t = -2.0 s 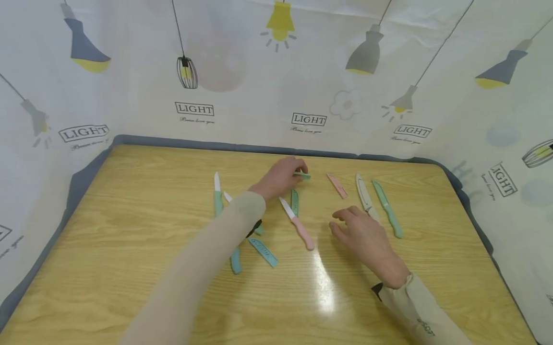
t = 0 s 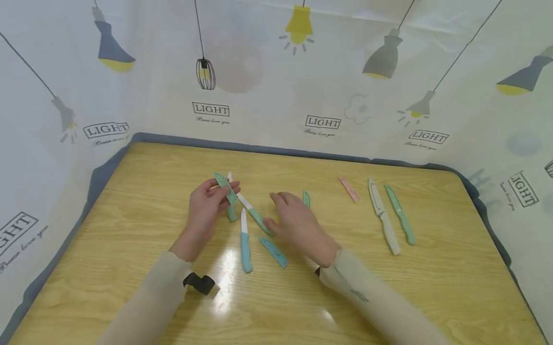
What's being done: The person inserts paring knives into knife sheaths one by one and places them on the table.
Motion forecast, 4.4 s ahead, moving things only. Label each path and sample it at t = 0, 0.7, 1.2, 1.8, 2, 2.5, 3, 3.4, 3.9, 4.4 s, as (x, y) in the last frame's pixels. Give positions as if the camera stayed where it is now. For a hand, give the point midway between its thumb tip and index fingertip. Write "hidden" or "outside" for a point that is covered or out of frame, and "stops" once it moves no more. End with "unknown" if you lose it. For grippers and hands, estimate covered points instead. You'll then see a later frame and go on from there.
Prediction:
green knife sheath: (226, 189) (215, 191) (219, 191) (226, 191) (232, 192) (252, 194) (262, 196) (267, 196) (273, 197) (275, 199)
green-handled paring knife: (254, 213) (248, 213) (253, 215) (277, 211) (286, 212) (300, 225) (311, 235) (313, 239) stops
left hand: (232, 182) (222, 186) (224, 187) (232, 186) (238, 187) (257, 189) (266, 190) (271, 190) (276, 192) (278, 195)
right hand: (270, 205) (259, 216) (268, 218) (280, 211) (287, 211) (294, 224) (301, 233) (303, 239) stops

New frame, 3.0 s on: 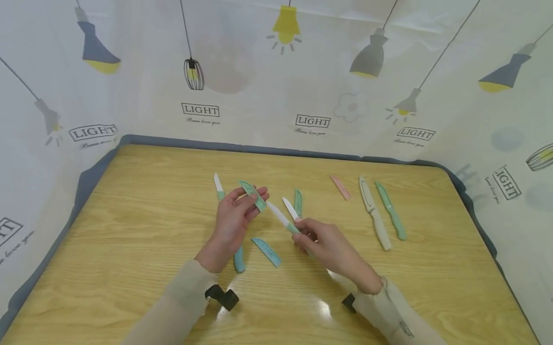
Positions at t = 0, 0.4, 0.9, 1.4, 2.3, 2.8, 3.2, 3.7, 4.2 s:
green knife sheath: (253, 196) (258, 195) (265, 197) (267, 198) (271, 202) (276, 205) (279, 207) stops
left hand: (257, 190) (263, 190) (268, 191) (270, 194) (275, 198) (280, 201) (283, 202) (286, 202) (280, 201)

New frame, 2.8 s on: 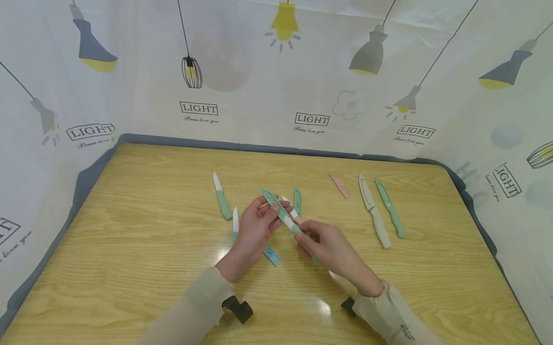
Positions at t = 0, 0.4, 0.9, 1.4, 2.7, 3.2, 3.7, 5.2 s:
green knife sheath: (276, 204) (278, 206) (281, 207) (279, 208) (355, 184) (387, 187) (395, 193) (394, 194)
green-handled paring knife: (297, 231) (296, 228) (296, 226) (298, 225) (366, 203) (396, 204) (404, 209) (403, 210)
left hand: (279, 200) (282, 201) (285, 201) (279, 200) (243, 187) (233, 186) (228, 187) (211, 183)
right hand: (295, 232) (294, 230) (292, 227) (293, 224) (362, 204) (390, 203) (399, 208) (382, 202)

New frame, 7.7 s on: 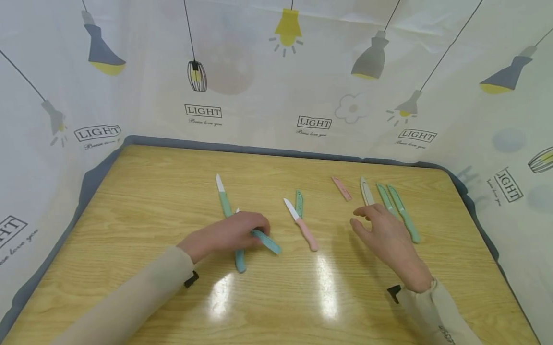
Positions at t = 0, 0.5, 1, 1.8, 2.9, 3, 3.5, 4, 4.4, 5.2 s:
blue knife sheath: (266, 241) (237, 216) (208, 202) (201, 203) (207, 201) (207, 201) (217, 198) (236, 202) (250, 208) (264, 210)
blue-handled paring knife: (239, 256) (239, 256) (239, 256) (239, 256) (250, 242) (252, 242) (267, 246) (294, 248) (303, 248) (306, 248)
left hand: (267, 238) (244, 212) (212, 192) (208, 194) (212, 193) (213, 192) (222, 189) (238, 194) (251, 198) (264, 201)
right hand: (351, 215) (323, 221) (278, 232) (236, 231) (265, 238) (266, 239) (276, 247) (296, 248) (302, 247) (302, 247)

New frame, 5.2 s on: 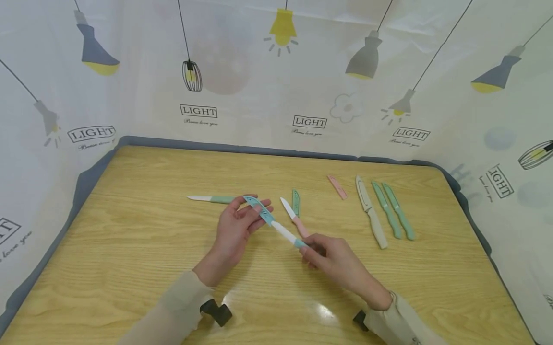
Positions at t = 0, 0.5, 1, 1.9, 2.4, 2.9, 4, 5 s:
blue knife sheath: (261, 209) (264, 208) (266, 208) (278, 214) (278, 215) (281, 213) (378, 188) (400, 193)
blue-handled paring knife: (301, 244) (299, 240) (298, 238) (297, 233) (297, 232) (302, 227) (389, 206) (411, 210)
left hand: (260, 200) (264, 200) (267, 201) (277, 207) (278, 207) (278, 204) (250, 202) (230, 202)
right hand: (299, 245) (298, 241) (296, 239) (294, 235) (295, 233) (303, 229) (384, 206) (405, 211)

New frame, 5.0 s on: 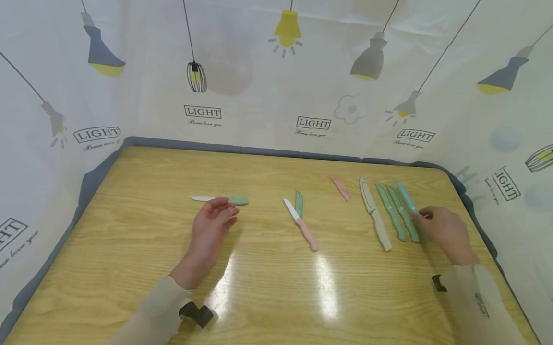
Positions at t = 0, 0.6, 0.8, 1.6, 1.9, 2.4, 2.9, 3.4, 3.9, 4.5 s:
pink knife sheath: (341, 188) (341, 188) (341, 188) (341, 188) (341, 188) (341, 189) (329, 190) (321, 194) (321, 195) hidden
left hand: (234, 203) (230, 201) (230, 201) (231, 198) (233, 198) (233, 203) (238, 202) (273, 188) (311, 177) (328, 186)
right hand: (409, 213) (413, 218) (413, 218) (405, 206) (384, 206) (348, 203) (336, 202) (329, 205) (335, 218) (342, 224)

